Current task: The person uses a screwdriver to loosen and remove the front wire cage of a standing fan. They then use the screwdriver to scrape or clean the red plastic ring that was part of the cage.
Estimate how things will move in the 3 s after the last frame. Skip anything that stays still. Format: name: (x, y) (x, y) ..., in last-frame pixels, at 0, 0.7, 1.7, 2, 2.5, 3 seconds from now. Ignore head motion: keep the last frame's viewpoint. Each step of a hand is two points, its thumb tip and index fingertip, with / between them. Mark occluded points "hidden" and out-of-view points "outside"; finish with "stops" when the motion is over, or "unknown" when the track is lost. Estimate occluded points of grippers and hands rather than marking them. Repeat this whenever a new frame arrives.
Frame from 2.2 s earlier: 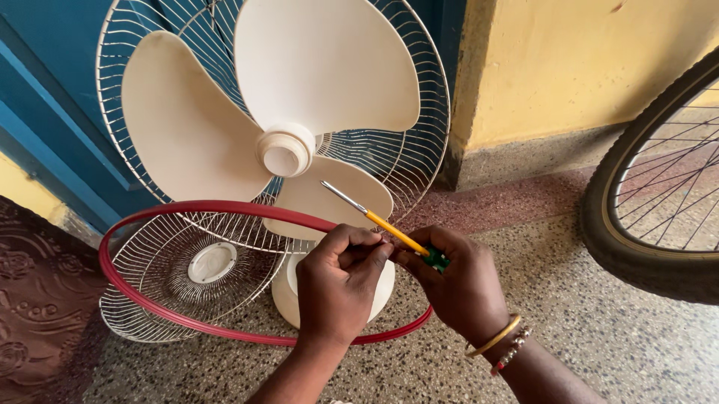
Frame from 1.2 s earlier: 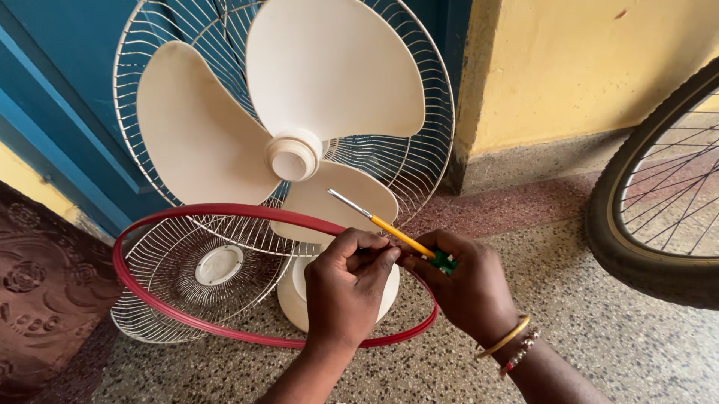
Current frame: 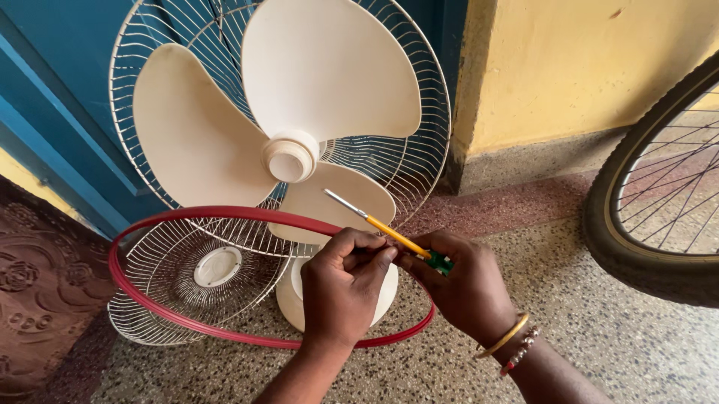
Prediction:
yellow and green screwdriver: (390, 231) (386, 231) (386, 228) (387, 228) (386, 223) (436, 281)
right hand: (402, 262)/(409, 245) (402, 263)/(413, 250) (399, 266)/(408, 255) (402, 266)/(408, 257) (409, 259)/(414, 258) (441, 304)/(445, 301)

